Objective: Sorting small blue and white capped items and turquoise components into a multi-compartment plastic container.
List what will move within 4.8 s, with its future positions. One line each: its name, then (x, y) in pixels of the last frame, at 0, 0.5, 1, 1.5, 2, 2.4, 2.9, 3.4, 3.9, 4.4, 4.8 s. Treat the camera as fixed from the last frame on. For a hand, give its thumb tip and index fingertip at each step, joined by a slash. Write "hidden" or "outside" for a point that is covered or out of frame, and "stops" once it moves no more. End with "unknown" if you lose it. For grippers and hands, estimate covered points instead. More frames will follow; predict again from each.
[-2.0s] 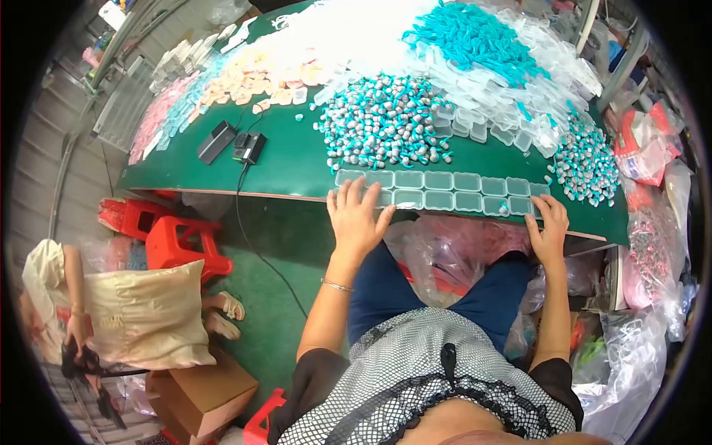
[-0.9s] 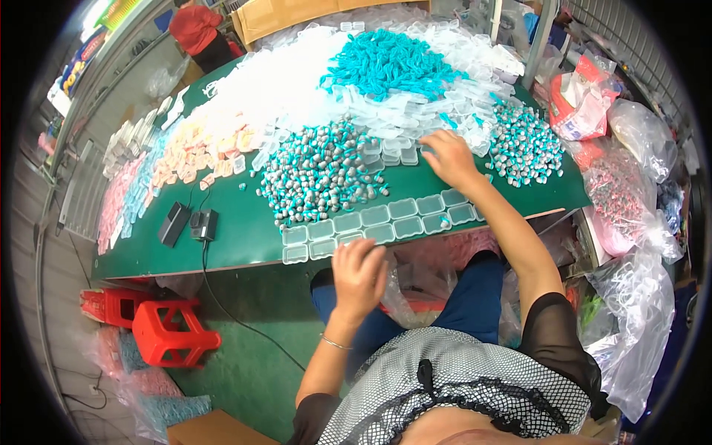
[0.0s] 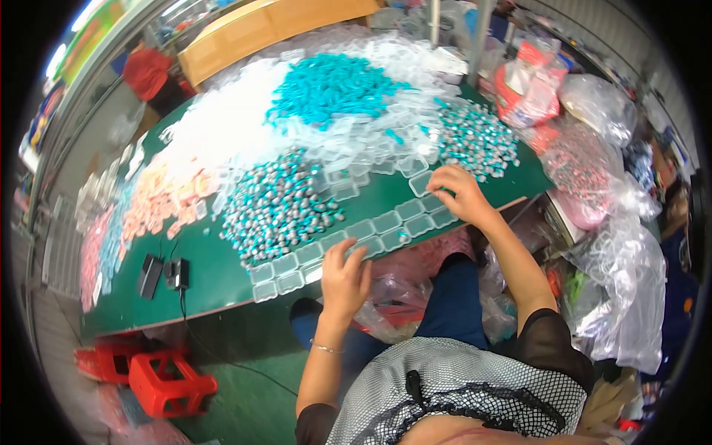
clear hinged plastic box: (426, 187) (465, 204) (461, 204) (461, 204) (461, 204) (461, 204) (461, 204) (461, 204) (461, 204) hidden hidden
grey and turquoise capped piece: (403, 237) (403, 237) (403, 237) (401, 233) (397, 231) (336, 213) hidden hidden hidden hidden hidden
bunch of turquoise cords: hidden hidden hidden hidden hidden hidden hidden (361, 97) (362, 84) (356, 157) (382, 167)
left hand: (366, 264)/(364, 250) (391, 280)/(391, 266) (384, 276)/(385, 261) (384, 276)/(382, 264) (376, 267)/(376, 255) (351, 254)/(348, 244) (318, 235)/(315, 226) (345, 229)/(342, 219) (344, 211)/(345, 206) (336, 146)/(358, 144) (365, 154)/(382, 152)
right hand: (437, 194)/(433, 188) (482, 219)/(479, 214) (437, 227)/(433, 222) (403, 239)/(407, 233) (403, 234)/(403, 231) (346, 212)/(344, 207) (403, 144)/(401, 133) (360, 112)/(356, 95) (362, 90)/(357, 78) (360, 175)/(351, 157) (387, 181)/(378, 154)

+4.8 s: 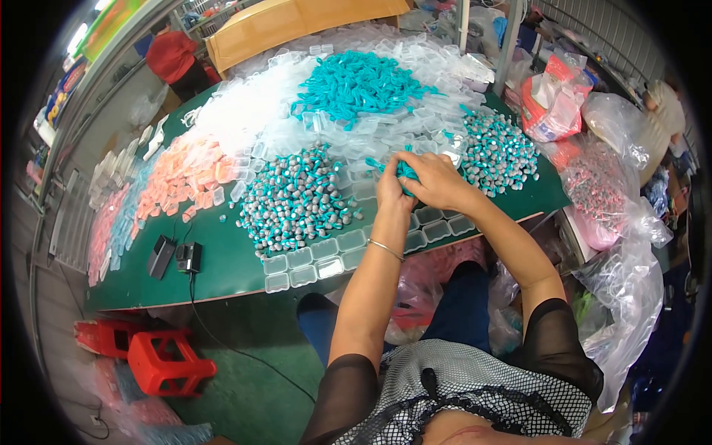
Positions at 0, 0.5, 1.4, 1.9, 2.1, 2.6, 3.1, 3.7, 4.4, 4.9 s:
bunch of turquoise cords: (404, 169) (426, 188) (420, 198) (422, 203) (423, 203) (419, 203) (414, 206) (411, 207) (414, 208) (387, 192)
turquoise coiled cord: hidden hidden (491, 207) (482, 220) stops
turquoise coiled cord: hidden hidden hidden hidden hidden (456, 197) (455, 220) (455, 219) hidden hidden
left hand: (388, 155)/(405, 154) (413, 163)/(422, 163) (417, 181)/(413, 173) (419, 188)/(415, 180) (421, 187)/(416, 179) (416, 184)/(409, 177) (410, 188)/(407, 180) (405, 188)/(405, 179) (406, 187)/(407, 180) (378, 183)/(380, 180)
right hand: (408, 183)/(401, 156) (437, 171)/(420, 164) (491, 215)/(486, 203) (486, 224)/(483, 215) (485, 221)/(482, 210) (462, 204)/(460, 193) (463, 226)/(462, 216) (461, 223)/(461, 215) (430, 216)/(431, 206) (442, 219)/(440, 211)

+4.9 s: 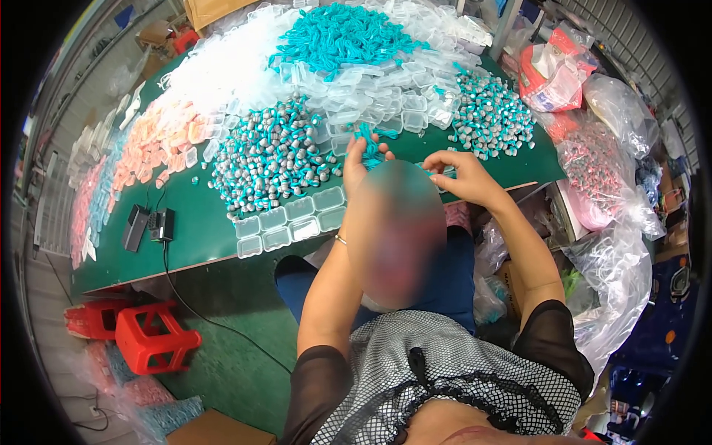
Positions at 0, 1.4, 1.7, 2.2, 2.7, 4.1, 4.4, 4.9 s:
bunch of turquoise cords: (369, 148) (332, 172) (332, 172) (335, 173) (330, 177) (315, 184) (323, 184) (289, 198)
turquoise coiled cord: (442, 174) hidden hidden hidden (428, 184) stops
left hand: (360, 137)/(362, 135) (320, 161)/(321, 160) (322, 161)/(321, 159) (321, 162)/(326, 158) (316, 164)/(322, 156) (305, 173)/(305, 169) (317, 172)/(319, 163) (285, 182)/(282, 166)
right hand: (429, 179)/(427, 171) (405, 199)/(403, 192) (395, 198)/(394, 189) (382, 191)/(379, 179) (350, 191)/(351, 178) (370, 203)/(367, 199) (332, 179)/(333, 170) (343, 212)/(337, 204)

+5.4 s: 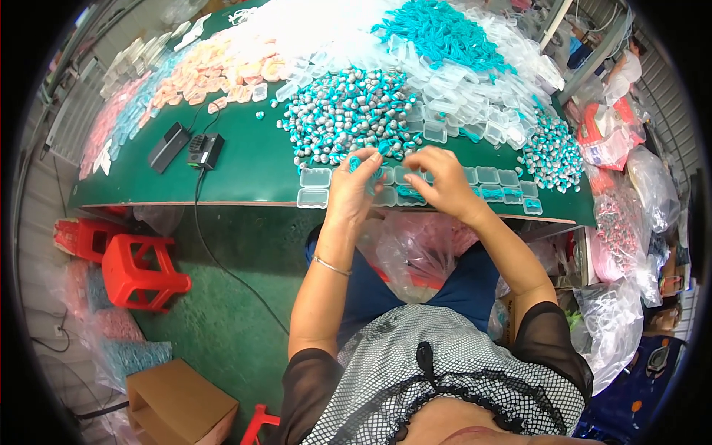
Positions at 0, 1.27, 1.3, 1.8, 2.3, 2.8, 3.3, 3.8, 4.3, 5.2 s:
bunch of turquoise cords: (366, 170) (339, 172) (341, 172) (302, 186) (304, 188) (310, 180) hidden hidden hidden hidden
turquoise coiled cord: hidden hidden hidden hidden hidden hidden (307, 175) (311, 191) stops
turquoise coiled cord: hidden hidden hidden hidden hidden hidden (281, 199) (274, 186) (307, 192) (410, 116)
left hand: (377, 154)/(374, 153) (336, 164)/(332, 150) (338, 164)/(334, 150) (299, 166)/(296, 154) (301, 170)/(300, 156) (308, 166)/(305, 158) (265, 171)/(266, 163) (289, 180)/(287, 168) (312, 206)/(308, 189) (308, 174)/(303, 158)
right hand: (408, 184)/(408, 173) (370, 183)/(368, 172) (363, 182)/(361, 171) (359, 186)/(355, 182) (354, 196)/(352, 189) (324, 181)/(320, 169) (324, 179)/(321, 175) (324, 197)/(317, 188) (318, 196)/(317, 189) (421, 116)/(415, 111)

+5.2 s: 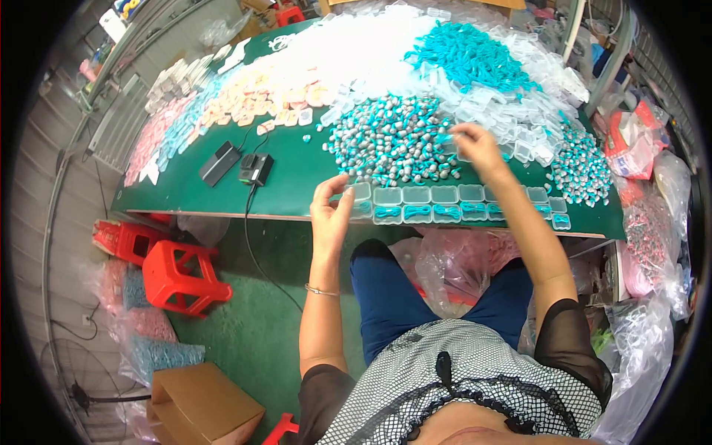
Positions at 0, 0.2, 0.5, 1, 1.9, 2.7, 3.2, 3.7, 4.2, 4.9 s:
turquoise coiled cord: (444, 139) (475, 113) stops
grey and turquoise capped piece: hidden hidden hidden hidden hidden (316, 193) (321, 192) (340, 207) (340, 204) (351, 208)
grey and turquoise capped piece: hidden hidden hidden hidden hidden (545, 186) (549, 172) (399, 204) (370, 203) (364, 208)
left hand: (352, 193)/(347, 178) (352, 214)/(343, 194) (359, 219)/(347, 194) (361, 223)/(350, 193) (319, 174)/(316, 175) (307, 194)/(310, 187) (318, 192)/(316, 185) (339, 212)/(338, 204) (337, 210)/(335, 202) (347, 218)/(351, 212)
right hand: (453, 138)/(448, 134) (484, 115)/(481, 108) (476, 118)/(474, 107) (478, 126)/(478, 111) (514, 173)/(512, 168) (548, 190)/(543, 182) (552, 177)/(548, 167) (408, 205)/(399, 201) (381, 203)/(376, 199) (369, 210)/(369, 209)

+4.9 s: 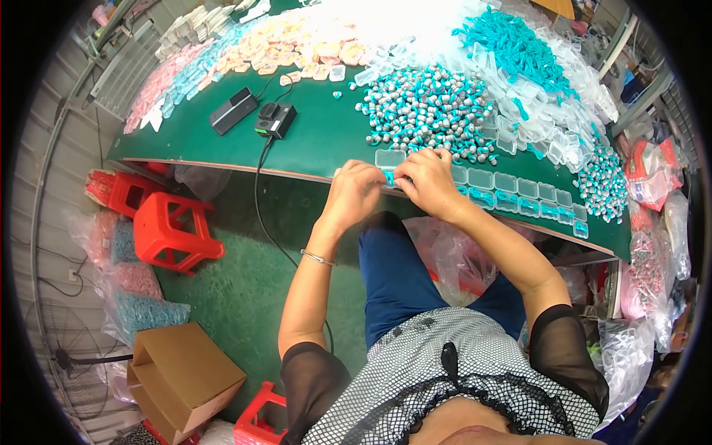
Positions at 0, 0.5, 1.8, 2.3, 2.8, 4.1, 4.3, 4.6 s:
grey and turquoise capped piece: hidden (369, 137) (383, 172) (412, 187) (409, 188) hidden hidden hidden
grey and turquoise capped piece: hidden hidden (522, 179) (425, 189) (425, 191) hidden hidden hidden
left hand: (374, 186)/(380, 180) (364, 147)/(366, 134) (389, 174)/(389, 166) (407, 192)/(407, 188) (409, 200)/(407, 185) (528, 274)/(543, 271) (525, 283)/(538, 280) (520, 282)/(534, 278)
right hand: (399, 181)/(399, 180) (428, 178)/(426, 173) (524, 183)/(523, 174) (432, 197)/(431, 194) (507, 170)/(507, 163) (532, 339)/(530, 338) (500, 339)/(500, 337) (527, 314)/(529, 310)

